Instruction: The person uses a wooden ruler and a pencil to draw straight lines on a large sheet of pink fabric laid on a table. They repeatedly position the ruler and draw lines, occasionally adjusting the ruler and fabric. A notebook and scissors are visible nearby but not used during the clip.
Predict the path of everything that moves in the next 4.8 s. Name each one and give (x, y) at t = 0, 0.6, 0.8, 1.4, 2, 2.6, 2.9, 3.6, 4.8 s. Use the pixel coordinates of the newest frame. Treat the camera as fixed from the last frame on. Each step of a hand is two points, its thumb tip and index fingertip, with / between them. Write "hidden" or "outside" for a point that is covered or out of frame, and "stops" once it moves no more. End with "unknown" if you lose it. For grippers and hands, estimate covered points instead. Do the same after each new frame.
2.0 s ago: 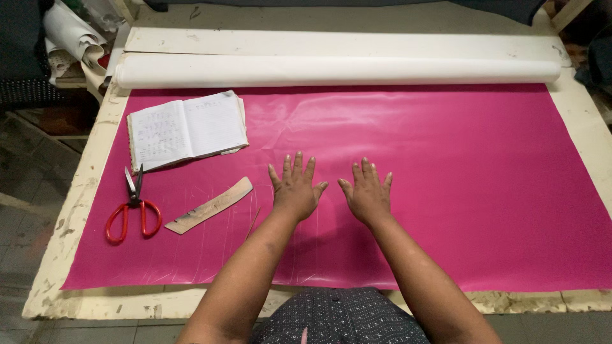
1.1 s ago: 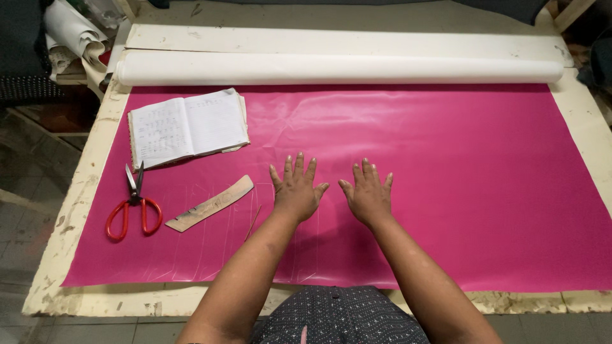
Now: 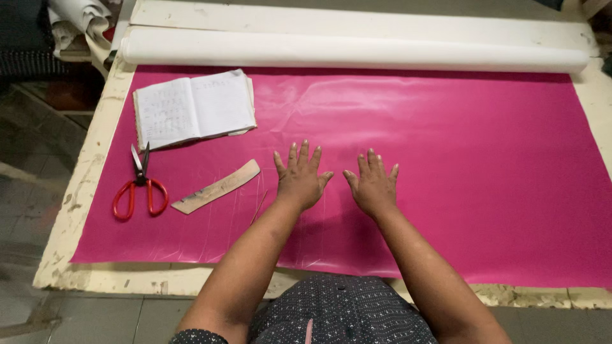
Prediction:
curved wooden ruler template: (219, 189) (219, 189) (219, 189) (221, 191) (264, 195) (356, 202) (347, 219) (338, 222) (336, 223)
thin marking pencil: (259, 207) (259, 207) (258, 211) (256, 218) (282, 204) (392, 208) (378, 216) (353, 229) (351, 231)
left hand: (333, 171)/(319, 143) (246, 198)/(226, 177) (242, 216)/(226, 191) (233, 203)/(218, 183) (268, 190)/(270, 178) (340, 204)/(348, 194) (323, 231)/(318, 201) (329, 253)/(329, 213) (328, 251)/(329, 217)
right hand: (342, 167)/(360, 148) (286, 207)/(291, 181) (246, 206)/(243, 177) (260, 223)/(263, 209) (292, 210)/(292, 207) (379, 210)/(358, 205) (354, 233)/(361, 221) (347, 247)/(348, 222) (345, 250)/(346, 226)

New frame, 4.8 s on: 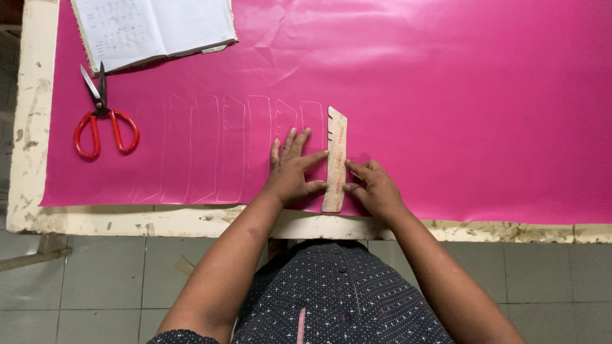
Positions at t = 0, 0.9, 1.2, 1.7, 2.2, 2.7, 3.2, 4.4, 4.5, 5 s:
thin marking pencil: (352, 168) (352, 169) (352, 173) (355, 138) (335, 147) (330, 155) (334, 132) (336, 112) (333, 109) (334, 103)
left hand: (326, 189)/(327, 153) (327, 188)/(328, 153) (327, 185)/(330, 152) (341, 189)/(334, 161) (347, 188)/(332, 157) (339, 201)/(338, 193) (337, 194)/(334, 179) (338, 181)/(341, 147) stops
right hand: (344, 188)/(346, 162) (344, 187)/(346, 161) (345, 187)/(347, 163) (353, 150)/(364, 133) (332, 148)/(331, 144) (326, 152)/(328, 150) (332, 132)/(336, 131) (334, 113)/(338, 111) (330, 108)/(334, 104) (332, 100)/(333, 99)

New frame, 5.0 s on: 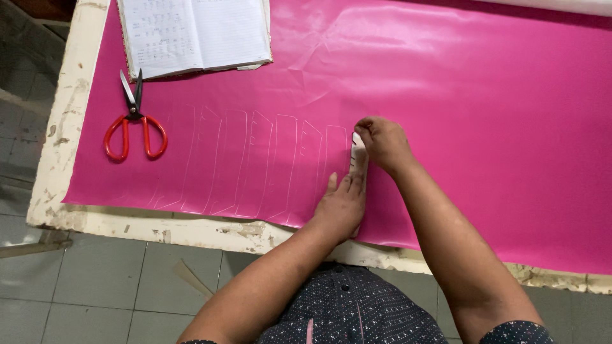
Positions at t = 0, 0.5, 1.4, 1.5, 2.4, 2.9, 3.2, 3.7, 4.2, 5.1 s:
curved wooden ruler template: (358, 178) (358, 183) (357, 183) (357, 183) (358, 183) (356, 182) (356, 184) (397, 199) (379, 187) (377, 187)
thin marking pencil: (358, 129) (368, 135) (364, 235) (363, 238) (342, 237) (353, 189) (385, 202) (413, 228) (396, 207) (392, 213)
left hand: (354, 208)/(362, 174) (352, 202)/(359, 188) (343, 206)/(360, 181) (347, 206)/(361, 180) (348, 192)/(358, 189) (347, 185)/(355, 185) (338, 199)/(340, 187) (372, 188)/(379, 184) (365, 227)/(370, 177) (363, 225)/(369, 178)
right hand: (356, 127)/(357, 125) (365, 133)/(367, 131) (366, 239)/(366, 234) (366, 242)/(366, 237) (346, 241)/(345, 237) (354, 195)/(354, 190) (382, 205)/(372, 207) (410, 201)/(396, 211) (381, 210)/(385, 204) (382, 222)/(384, 204)

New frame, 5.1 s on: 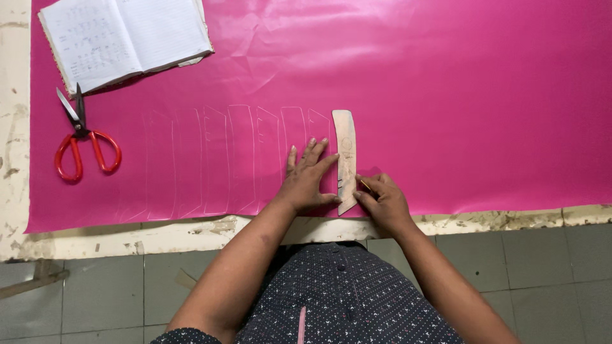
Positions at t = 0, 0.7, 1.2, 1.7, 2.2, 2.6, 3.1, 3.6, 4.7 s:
thin marking pencil: (365, 184) (365, 186) (365, 186) (363, 184) (339, 165) (337, 166) (336, 130) (335, 108) (363, 125)
left hand: (339, 202)/(337, 153) (339, 203)/(337, 155) (339, 202)/(338, 155) (336, 199)/(345, 173) (353, 205)/(344, 185) (352, 212)/(347, 194) (345, 207)/(346, 194) (349, 198)/(344, 170) (343, 194)/(343, 156)
right hand: (357, 195)/(357, 177) (356, 195)/(356, 178) (356, 195)/(356, 178) (357, 190)/(359, 177) (336, 161)/(341, 161) (335, 163)/(338, 164) (334, 130)/(339, 129) (333, 107)/(336, 104) (356, 137)/(355, 114)

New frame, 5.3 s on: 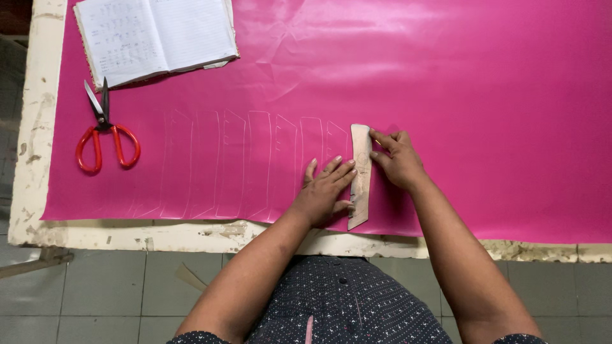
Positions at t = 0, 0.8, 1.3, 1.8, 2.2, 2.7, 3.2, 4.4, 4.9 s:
thin marking pencil: (378, 143) (380, 144) (381, 115) (367, 120) (377, 122) (374, 200) (373, 225) (357, 214) (359, 200)
left hand: (353, 207)/(355, 170) (352, 197)/(354, 170) (357, 202)/(355, 168) (357, 204)/(361, 176) (357, 204)/(360, 175) (356, 204)/(359, 173) (357, 204)/(360, 174) (355, 195)/(360, 176) (354, 185)/(360, 176)
right hand: (370, 154)/(370, 129) (370, 155)/(371, 128) (383, 115)/(379, 116) (367, 114)/(363, 114) (378, 118)/(380, 119) (374, 203)/(378, 198) (373, 229)/(374, 223) (359, 216)/(358, 212) (361, 203)/(364, 199)

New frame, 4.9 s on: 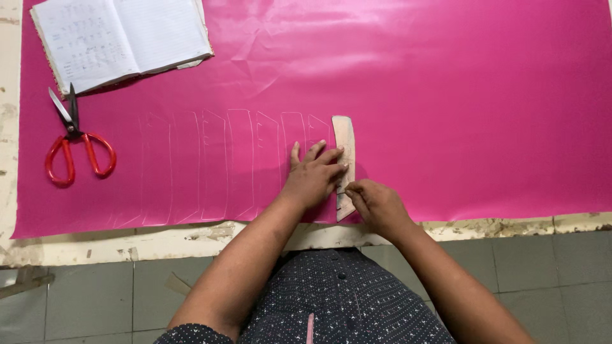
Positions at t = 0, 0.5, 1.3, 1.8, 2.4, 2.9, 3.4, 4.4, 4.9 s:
curved wooden ruler template: (346, 167) (346, 167) (358, 168) (376, 165) (367, 169) stops
thin marking pencil: (346, 191) (343, 183) (363, 192) (403, 180) hidden hidden hidden hidden (388, 167)
left hand: (340, 177)/(345, 167) (330, 170)/(345, 168) (350, 190)/(342, 182) (358, 168)/(364, 134) (359, 205)/(356, 161) (362, 205)/(357, 160) (360, 202)/(358, 160) (359, 198)/(354, 162) (366, 197)/(364, 181)
right hand: (348, 194)/(351, 190) (345, 186)/(345, 181) (362, 193)/(352, 195) (387, 182)/(383, 183) (373, 193)/(378, 186) (374, 196)/(378, 180) (374, 198)/(377, 180) (374, 198)/(377, 179) (391, 157)/(386, 157)

